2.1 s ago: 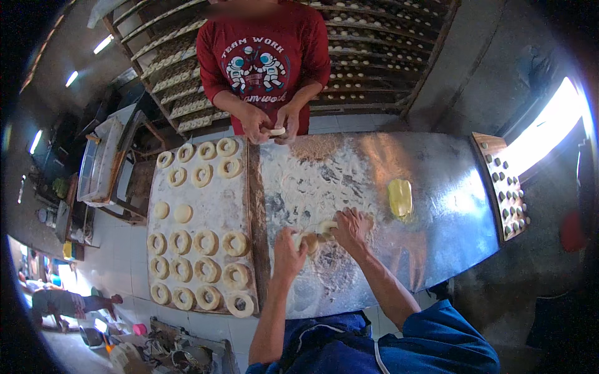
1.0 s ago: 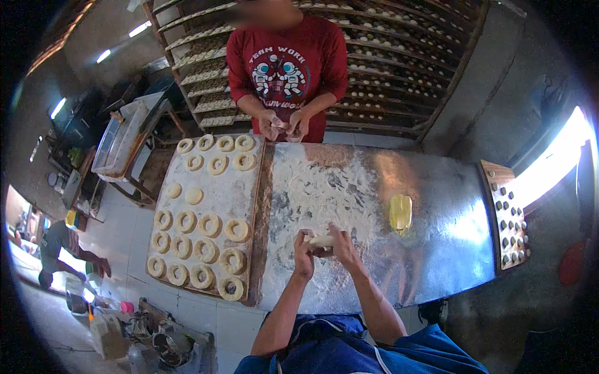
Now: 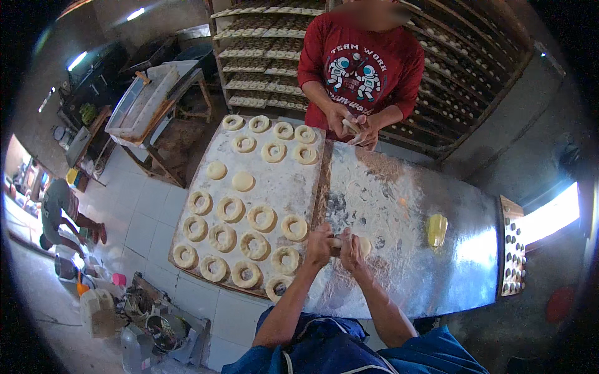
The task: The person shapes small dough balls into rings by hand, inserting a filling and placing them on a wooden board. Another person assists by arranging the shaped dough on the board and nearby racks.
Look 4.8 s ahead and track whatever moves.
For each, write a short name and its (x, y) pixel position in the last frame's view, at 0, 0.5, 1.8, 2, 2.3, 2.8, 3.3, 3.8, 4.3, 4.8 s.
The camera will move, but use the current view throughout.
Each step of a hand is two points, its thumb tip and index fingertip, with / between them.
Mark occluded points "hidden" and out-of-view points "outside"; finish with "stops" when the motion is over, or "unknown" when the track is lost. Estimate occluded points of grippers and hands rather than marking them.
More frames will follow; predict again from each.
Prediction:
pale dough piece: (335, 243) (319, 226) (301, 195) stops
pale dough piece: (364, 245) (364, 245) (359, 243) (370, 249) (383, 263) (384, 265) (353, 252) (297, 216) (272, 183) (271, 183)
pale dough piece: (242, 181) (242, 181) (242, 181) (242, 181) (242, 181) (242, 181) (242, 181) (242, 181) (249, 185) (257, 189)
left hand: (324, 226)/(326, 235) (307, 210)/(313, 210) (351, 244)/(351, 234) (363, 252)/(361, 248) (374, 258)/(370, 248) (380, 260)/(371, 253) (339, 238)/(344, 248) (286, 197)/(293, 207) (255, 164)/(250, 163) (263, 193)/(255, 189)
right hand: (345, 230)/(340, 230) (328, 236)/(333, 216) (358, 253)/(366, 245) (370, 256)/(377, 244) (381, 269)/(386, 248) (388, 255)/(378, 260) (369, 234)/(355, 243) (302, 217)/(302, 213) (281, 184)/(289, 171) (300, 214)/(304, 198)

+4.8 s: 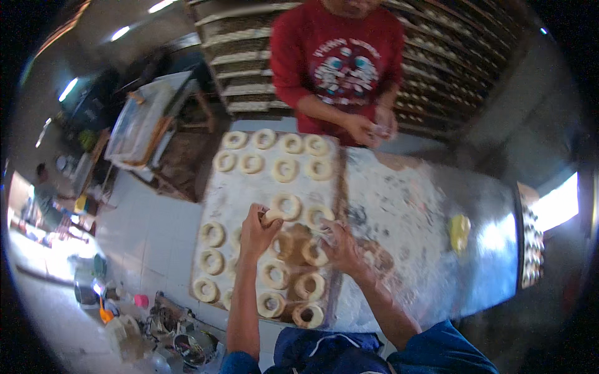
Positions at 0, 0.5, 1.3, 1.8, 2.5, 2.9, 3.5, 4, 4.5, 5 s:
pale dough piece: (272, 217) (402, 268) (415, 285) (410, 287) (357, 281) (290, 244) (250, 202) stops
left hand: (279, 220)/(269, 216) (390, 279)/(385, 273) (412, 289)/(409, 275) (407, 279)/(401, 282) (333, 264)/(344, 272) (285, 229)/(283, 237) (236, 203)/(230, 201) (392, 285)/(390, 273) (381, 299)/(379, 291) (424, 290)/(419, 268)
right hand: (321, 238)/(324, 221) (407, 267)/(412, 259) (420, 282)/(416, 268) (413, 274)/(402, 287) (364, 265)/(360, 280) (303, 230)/(304, 245) (287, 228)/(291, 205) (407, 260)/(377, 255) (388, 266)/(399, 243) (435, 250)/(404, 242)

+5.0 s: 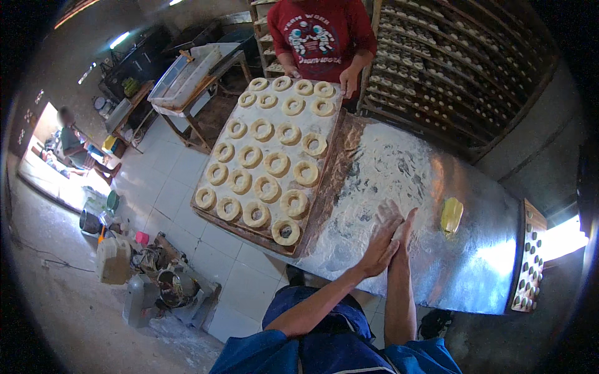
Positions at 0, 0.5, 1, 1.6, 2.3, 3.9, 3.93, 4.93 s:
pale dough piece: hidden (284, 237) (284, 239) (383, 227) (385, 237) (333, 250) (330, 251) (282, 235)
pale dough piece: hidden (256, 226) (268, 225) (367, 227) stops
left hand: (399, 243)/(398, 222) (293, 259)/(290, 253) (265, 226)/(259, 219) (367, 235)/(363, 219) (385, 239)/(383, 229) (330, 235)/(329, 245) (323, 235)/(325, 245) (279, 234)/(272, 230)
right hand: (417, 210)/(391, 201) (321, 245)/(319, 238) (283, 243)/(291, 232) (386, 228)/(394, 224) (387, 246)/(396, 229) (347, 246)/(340, 241) (344, 246)/(338, 241) (297, 216)/(293, 200)

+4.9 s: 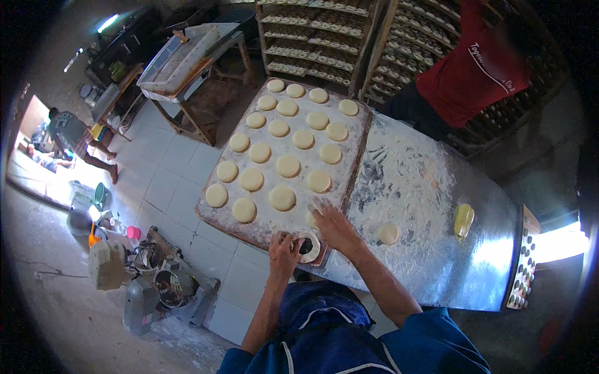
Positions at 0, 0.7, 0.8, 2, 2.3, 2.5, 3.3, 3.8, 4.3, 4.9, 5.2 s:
pale dough piece: (314, 219) (401, 251) (404, 255) (414, 260) (413, 264) (403, 259) (346, 241) (320, 221) stops
pale dough piece: (282, 198) (312, 204) (360, 213) (385, 227) stops
pale dough piece: (319, 181) (319, 181) (319, 181) (319, 181) (319, 181) (319, 181) (319, 181) (319, 181) (319, 181) (351, 200) (408, 221)
pale dough piece: (244, 209) (244, 209) (244, 209) (244, 209) (244, 209) (244, 209) (244, 209) (244, 209) (244, 209) (270, 208) (372, 233)
left hand: (302, 243)/(294, 239) (311, 210)/(307, 198) (359, 222)/(356, 210) (411, 253)/(405, 248) (411, 252)/(406, 256) (396, 244)/(396, 251) (335, 223)/(341, 233) (301, 204)/(307, 215) (305, 210)/(298, 200) (279, 215)/(270, 204) (377, 237)/(373, 220)
right hand: (321, 223)/(316, 206) (398, 256)/(403, 249) (407, 255)/(413, 249) (423, 251)/(408, 257) (427, 251)/(406, 259) (417, 250)/(401, 253) (355, 236)/(346, 237) (323, 228)/(324, 217) (323, 199)/(330, 184) (346, 205)/(352, 194) (406, 221)/(413, 216)

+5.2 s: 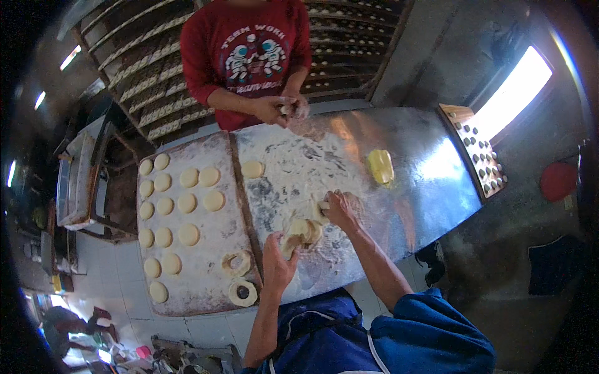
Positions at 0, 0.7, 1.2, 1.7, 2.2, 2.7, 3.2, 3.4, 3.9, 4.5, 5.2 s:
pale dough piece: (323, 208) (331, 233) (330, 231) (319, 236) (280, 244) (231, 231) stops
pale dough piece: (188, 235) (188, 235) (188, 235) (188, 235) (188, 235) (188, 235) (188, 235) (189, 237) (318, 237) (340, 236) (334, 247)
pale dough piece: (171, 264) (171, 264) (171, 264) (171, 264) (171, 264) (171, 264) (171, 264) (175, 263) (282, 258) hidden hidden
left hand: (295, 247)/(280, 235) (330, 233)/(323, 223) (319, 227)/(319, 230) (308, 227)/(309, 230) (257, 238)/(267, 240) (216, 230)/(220, 235) (206, 246)/(198, 239) (178, 264)/(171, 262) (279, 263)/(269, 256) (336, 239)/(335, 235) (316, 239)/(318, 241)
right hand: (322, 208)/(326, 198) (340, 232)/(330, 222) (334, 215)/(330, 234) (319, 223)/(312, 232) (281, 239)/(277, 234) (237, 235)/(240, 225) (208, 227)/(200, 216) (191, 237)/(189, 230) (317, 243)/(316, 230) (342, 242)/(345, 228) (333, 226)/(327, 243)

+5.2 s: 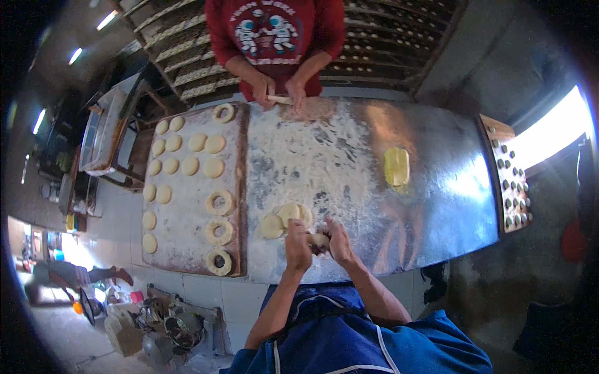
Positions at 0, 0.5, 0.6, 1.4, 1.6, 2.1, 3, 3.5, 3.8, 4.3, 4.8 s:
pale dough piece: (318, 241) (262, 247) (250, 250) (194, 258) (200, 259) (191, 261) stops
pale dough piece: hidden (308, 241) (308, 241) (308, 241) (308, 241) (299, 244) (320, 241) (288, 244) (254, 248) (196, 241) (197, 232)
left hand: (301, 228)/(304, 230) (242, 237)/(258, 240) (228, 242)/(241, 245) (180, 257)/(187, 256) (189, 255)/(184, 251) (257, 243)/(252, 234) (303, 233)/(304, 228) (267, 231)/(283, 241) (235, 237)/(246, 243) (175, 237)/(188, 242) (188, 227)/(182, 222)
right hand: (325, 218)/(316, 234) (268, 234)/(269, 231) (255, 237)/(258, 240) (194, 260)/(196, 245) (219, 258)/(216, 236) (303, 248)/(311, 239) (326, 223)/(317, 233) (290, 227)/(286, 232) (247, 235)/(255, 244) (191, 246)/(200, 239) (282, 221)/(280, 209)

